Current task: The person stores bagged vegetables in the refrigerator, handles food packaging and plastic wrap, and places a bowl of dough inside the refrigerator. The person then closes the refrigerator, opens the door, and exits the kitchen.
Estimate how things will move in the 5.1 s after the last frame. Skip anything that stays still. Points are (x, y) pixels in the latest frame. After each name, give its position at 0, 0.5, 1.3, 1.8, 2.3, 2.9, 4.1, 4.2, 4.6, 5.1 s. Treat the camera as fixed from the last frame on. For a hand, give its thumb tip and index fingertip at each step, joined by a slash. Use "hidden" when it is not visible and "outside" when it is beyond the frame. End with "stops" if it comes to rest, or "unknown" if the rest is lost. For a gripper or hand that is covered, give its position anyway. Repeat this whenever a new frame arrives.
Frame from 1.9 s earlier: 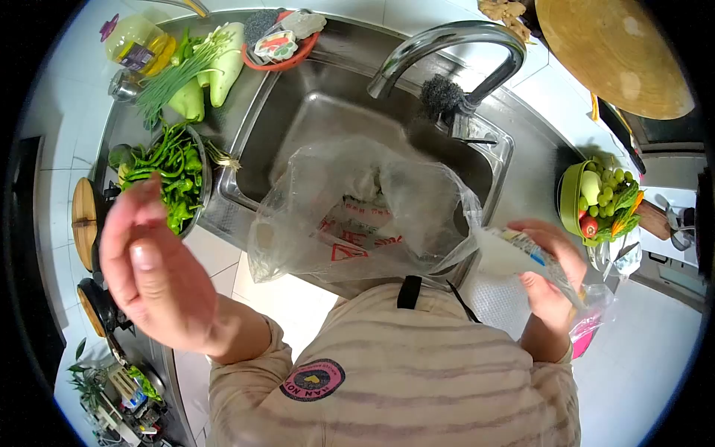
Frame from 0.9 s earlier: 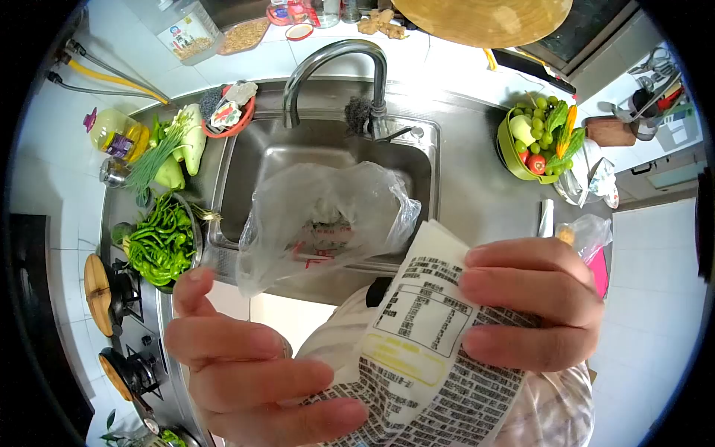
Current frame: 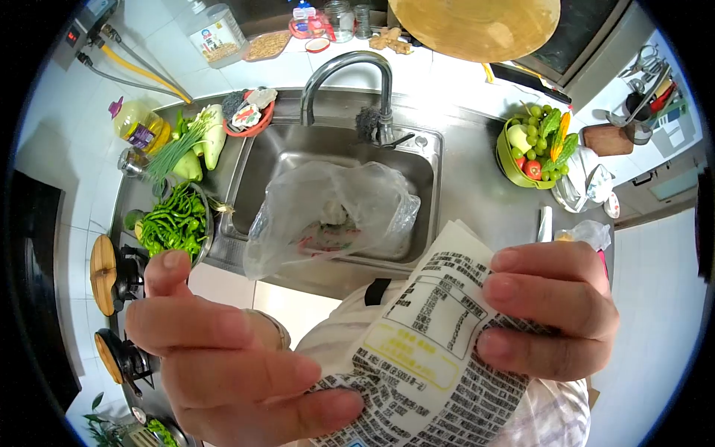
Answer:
white printed food packet: (433, 352) (407, 361) (420, 377) (447, 362) (433, 368) (442, 378) (474, 388) (487, 383) (499, 311) (520, 245)
left hand: (334, 410)/(337, 407) (289, 409)/(278, 426) outside (404, 437)/outside (372, 440)/(377, 444) (431, 433)/(423, 422) (512, 415)/(514, 392) (526, 404)/(528, 376) (518, 298)/(541, 282) (533, 237)/(535, 233)
right hand: (446, 335)/(487, 337) (412, 352)/(451, 357) (425, 387)/(436, 429) (433, 393)/(444, 423) (421, 373)/(457, 367) (451, 370)/(454, 363) (513, 364)/(512, 379) (526, 356)/(525, 372) (544, 297)/(542, 276) (546, 260)/(549, 253)

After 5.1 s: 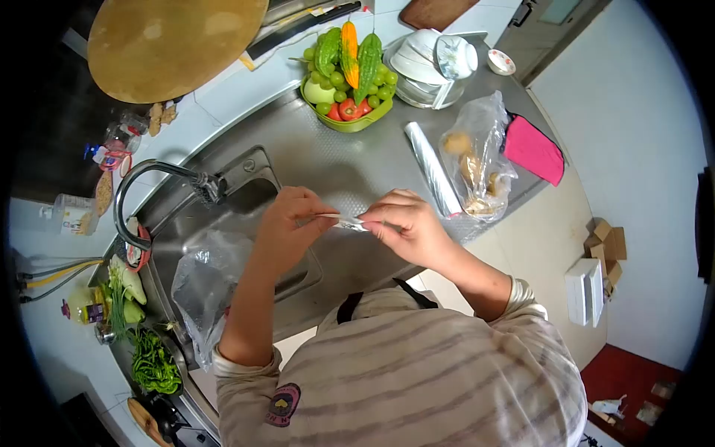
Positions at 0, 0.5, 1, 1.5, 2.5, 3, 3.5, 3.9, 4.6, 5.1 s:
white printed food packet: (347, 222) (377, 162) (363, 137) (372, 127) (394, 118) stops
clear plastic bag of potatoes: (475, 162) (475, 162) (475, 162) (475, 162) (497, 163) (562, 228) (507, 440) outside outside outside
left hand: (329, 223)/(330, 214) (367, 156)/(363, 152) (350, 136)/(346, 133) (353, 130)/(344, 121) (498, 112)/(492, 108) (576, 155)/(576, 155) (552, 434)/(555, 432) outside outside outside
right hand: (370, 231)/(367, 222) (399, 155)/(397, 152) (383, 124)/(383, 123) (432, 159)/(433, 139) (545, 179)/(544, 178) (619, 273)/(618, 269) (552, 436)/(551, 436) outside outside outside

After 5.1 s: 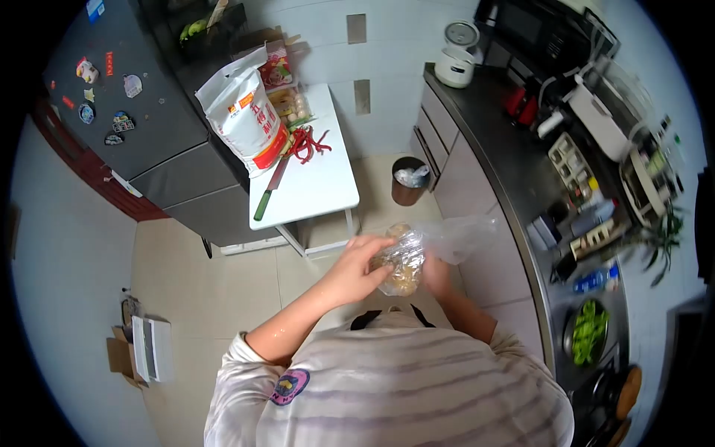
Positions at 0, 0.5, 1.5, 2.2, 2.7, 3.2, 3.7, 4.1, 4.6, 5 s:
clear plastic bag of potatoes: (402, 259) (323, 177) (310, 174) (297, 188) hidden hidden hidden hidden hidden hidden
left hand: (388, 269)/(393, 243) (324, 204)/(296, 179) (308, 206)/(287, 204) (356, 404)/(344, 420) outside outside unknown
right hand: (422, 245)/(417, 240) (333, 163)/(330, 165) (328, 154)/(318, 149) (243, 311)/(225, 318) outside outside unknown

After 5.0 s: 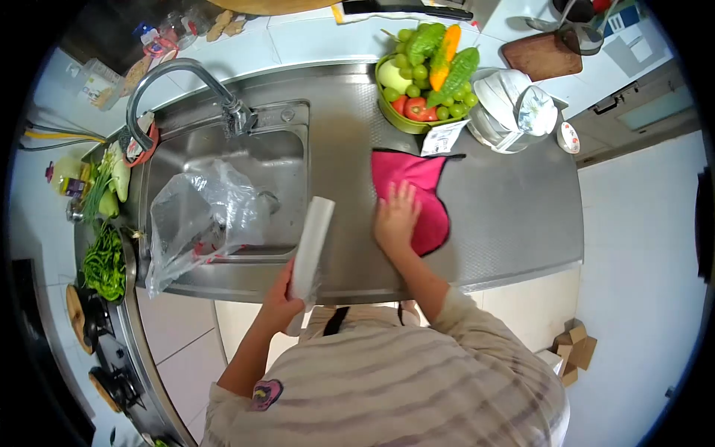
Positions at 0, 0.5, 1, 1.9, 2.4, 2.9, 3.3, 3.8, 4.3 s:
pink and gray cloth: (410, 199) (273, 141) (350, 296) (325, 182) (313, 219) (392, 237) (392, 237) (392, 237) (380, 238)
roll of plastic wrap: (309, 259) (254, 259) (230, 245) (194, 265) (199, 248) (286, 236) (314, 228) (381, 243) (435, 251)
left hand: (300, 302)/(298, 255) (240, 302)/(241, 262) (218, 288)/(221, 242) (195, 312)/(193, 267) (205, 294)/(215, 253) (291, 278)/(300, 235) (316, 223)/(318, 196) (376, 212)/(373, 192) (348, 227)/(343, 214)
right hand: (385, 199)/(397, 180) (290, 118)/(292, 116) (337, 313)/(337, 305) (301, 192)/(301, 188) (308, 200)/(300, 184) (332, 284)/(345, 244) (324, 296)/(327, 261) (371, 283)/(381, 250) (420, 265)/(423, 254)

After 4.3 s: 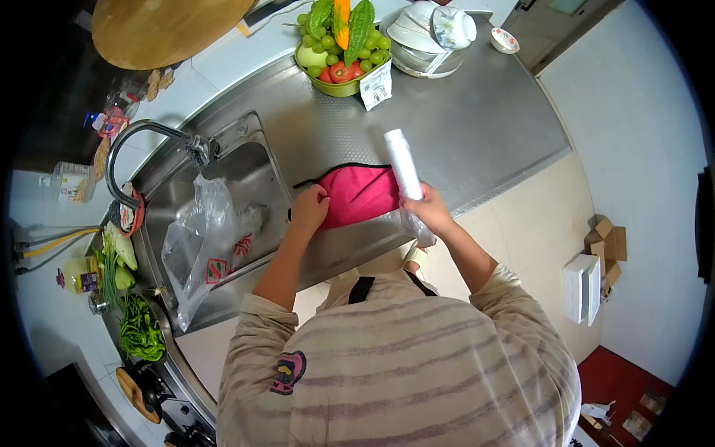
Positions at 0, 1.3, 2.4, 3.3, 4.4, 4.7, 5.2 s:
pink and gray cloth: (357, 194) (328, 267) (357, 223) (338, 218) stops
roll of plastic wrap: (409, 184) (376, 192) (402, 234) (393, 174) stops
left hand: (327, 197)/(318, 188) (310, 268)/(320, 258) (305, 268)/(309, 255) (252, 314)/(233, 307) outside outside outside
right hand: (402, 203)/(402, 193) (377, 242)/(356, 231) (420, 259)/(408, 244) (378, 186)/(388, 153) (279, 410)/(265, 399) (209, 425)/(201, 412) (122, 358)/(116, 345)

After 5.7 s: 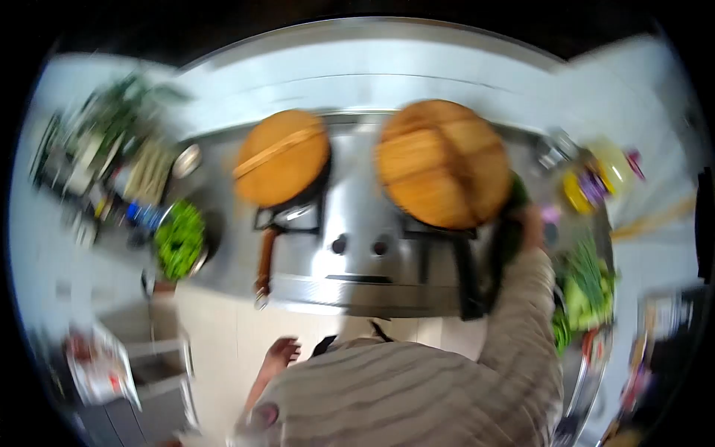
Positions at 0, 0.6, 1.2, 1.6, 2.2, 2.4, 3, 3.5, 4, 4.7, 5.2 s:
large green squash: (511, 223) (558, 196) (147, 428) (134, 444) outside hidden hidden hidden hidden hidden hidden
left hand: (292, 347)/(295, 340) (281, 363)/(284, 354) (147, 402)/(158, 396) outside/(140, 442) unknown
right hand: (512, 216)/(523, 209) (557, 178)/(573, 159) (144, 426)/(142, 433) outside unknown

